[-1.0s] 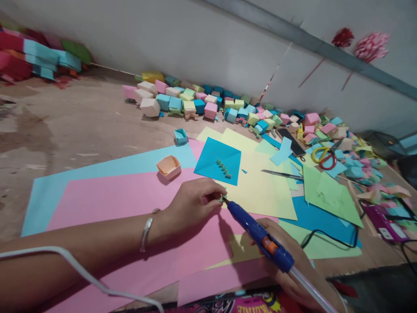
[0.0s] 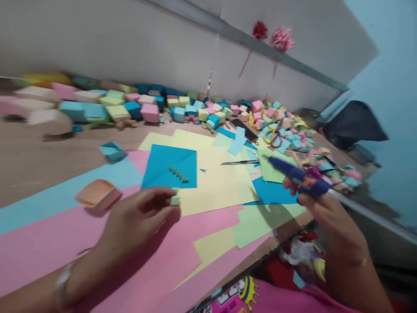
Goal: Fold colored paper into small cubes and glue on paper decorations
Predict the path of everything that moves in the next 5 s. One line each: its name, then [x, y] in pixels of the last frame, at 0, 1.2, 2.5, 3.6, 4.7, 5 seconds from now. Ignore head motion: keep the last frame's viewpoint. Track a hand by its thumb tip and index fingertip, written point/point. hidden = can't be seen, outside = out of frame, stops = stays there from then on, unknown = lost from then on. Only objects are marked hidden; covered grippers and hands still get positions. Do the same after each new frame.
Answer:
blue hot glue gun: [301, 177] [283, 171] [289, 171] stops
small light blue paper box: [113, 152] [113, 152] [113, 159] [149, 177] [153, 181] [154, 186]
green accordion-folded paper strip: [175, 198] [172, 205] [164, 183] [170, 177] [166, 184] [166, 188]
left hand: [176, 210]/[174, 200] [168, 217]/[164, 213] [97, 161]/[104, 159] [149, 185]/[158, 187] [154, 192]/[164, 190] [156, 194]/[162, 200]
right hand: [295, 192]/[288, 183] [275, 173]/[271, 167] [170, 192]/[174, 192] [174, 190]/[180, 194] [170, 192]/[163, 199] [171, 195]/[170, 205]

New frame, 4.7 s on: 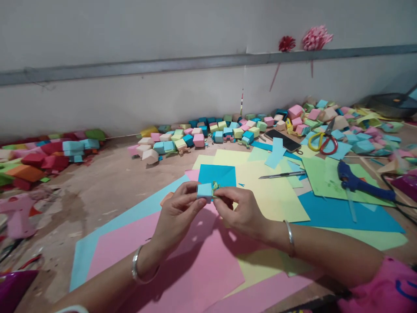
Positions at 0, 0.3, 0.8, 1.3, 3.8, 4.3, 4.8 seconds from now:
blue hot glue gun: [356, 182] [356, 182] [356, 182] [356, 182] [356, 182] [357, 178] [388, 176]
small light blue paper box: [205, 190] [207, 194] [206, 197] [206, 199] [225, 234] stops
green accordion-folded paper strip: [214, 194] [215, 198] [214, 199] hidden hidden hidden [222, 245]
green accordion-folded paper strip: [216, 185] [216, 185] [216, 185] [216, 185] [216, 185] [224, 184] [232, 183]
left hand: [207, 201]/[214, 199] [208, 202]/[213, 207] [207, 203]/[212, 209] [207, 206]/[212, 210] unknown

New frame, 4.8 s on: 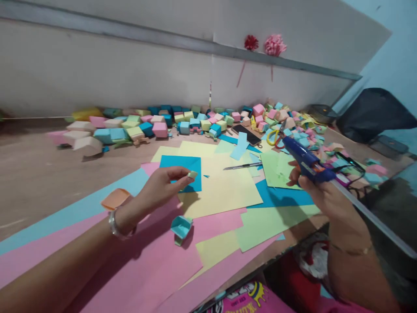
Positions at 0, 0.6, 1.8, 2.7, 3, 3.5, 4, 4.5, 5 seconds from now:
blue hot glue gun: [308, 162] [235, 214] [236, 223] [240, 223] [267, 179] [288, 176] stops
green accordion-folded paper strip: [192, 176] [201, 187] [202, 191] [202, 194] [200, 188] [200, 186] [189, 197] [179, 232] hidden
left hand: [194, 176]/[192, 183] [198, 188]/[195, 198] [199, 191]/[201, 196] [200, 194]/[204, 198] [200, 188]/[200, 196] [204, 186]/[196, 192] [183, 208]/[182, 201] [175, 243]/[182, 209] [182, 239]/[185, 228]
right hand: [297, 177]/[290, 167] [240, 237]/[234, 213] [238, 242]/[237, 229] [240, 246]/[237, 232] [270, 192]/[270, 187] [273, 179]/[269, 171] [193, 200]/[192, 199] [190, 230]/[184, 235] [190, 231]/[194, 240]

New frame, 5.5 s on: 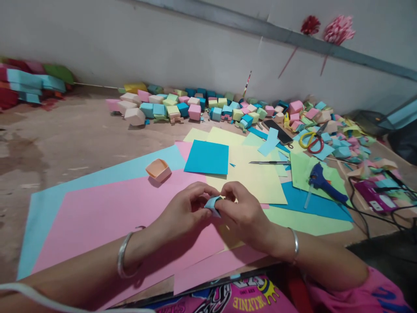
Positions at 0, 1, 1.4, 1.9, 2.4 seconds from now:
small light blue paper box: [212, 206] [208, 197] [211, 190] stops
left hand: [213, 212]/[219, 197] [211, 201]/[207, 184] [208, 196]/[206, 176] [207, 192]/[207, 176] [203, 201]/[203, 182]
right hand: [221, 206]/[219, 214] [215, 208]/[215, 205] [221, 204]/[214, 194] [222, 197]/[216, 190] [220, 200]/[215, 194]

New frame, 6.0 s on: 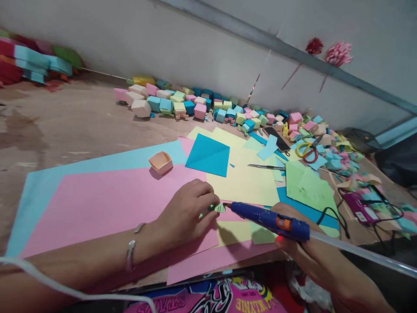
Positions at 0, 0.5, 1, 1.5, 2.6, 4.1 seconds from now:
blue hot glue gun: [271, 221] [275, 225] [304, 188] [317, 186] [321, 195] [321, 195]
small light blue paper box: [202, 214] [203, 215] [205, 213] [210, 202] [196, 172] hidden
small peach paper box: [160, 163] [160, 163] [160, 163] [160, 163] [160, 163] [182, 179]
green accordion-folded paper strip: [220, 208] [220, 208] [221, 208] [218, 203] [200, 160] hidden
left hand: [216, 209]/[219, 208] [216, 209]/[219, 209] [216, 210]/[218, 209] [216, 205]/[219, 202] [203, 178]/[204, 167] [182, 187]/[189, 174]
right hand: [275, 235]/[272, 234] [279, 240]/[273, 235] [303, 197]/[304, 190] [331, 198]/[324, 180] [203, 169]/[201, 162] [194, 181]/[183, 177]

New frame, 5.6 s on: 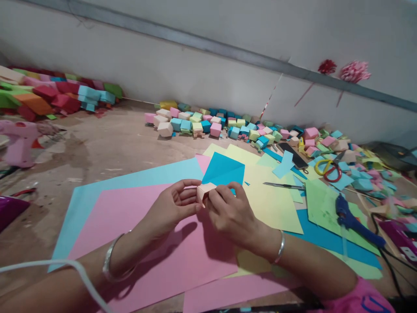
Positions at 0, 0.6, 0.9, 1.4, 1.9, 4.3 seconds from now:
small light blue paper box: hidden [222, 195] [231, 194] [231, 191] [226, 189] [231, 193]
left hand: [206, 207]/[202, 186] [204, 205]/[200, 184] [205, 206]/[200, 185] [198, 204]/[199, 180] [190, 193]/[194, 175] [200, 194]/[201, 179]
right hand: [211, 203]/[211, 206] [215, 200]/[210, 197] [211, 203]/[207, 202] [210, 203]/[200, 192] [209, 201]/[197, 190] [209, 209]/[198, 196]

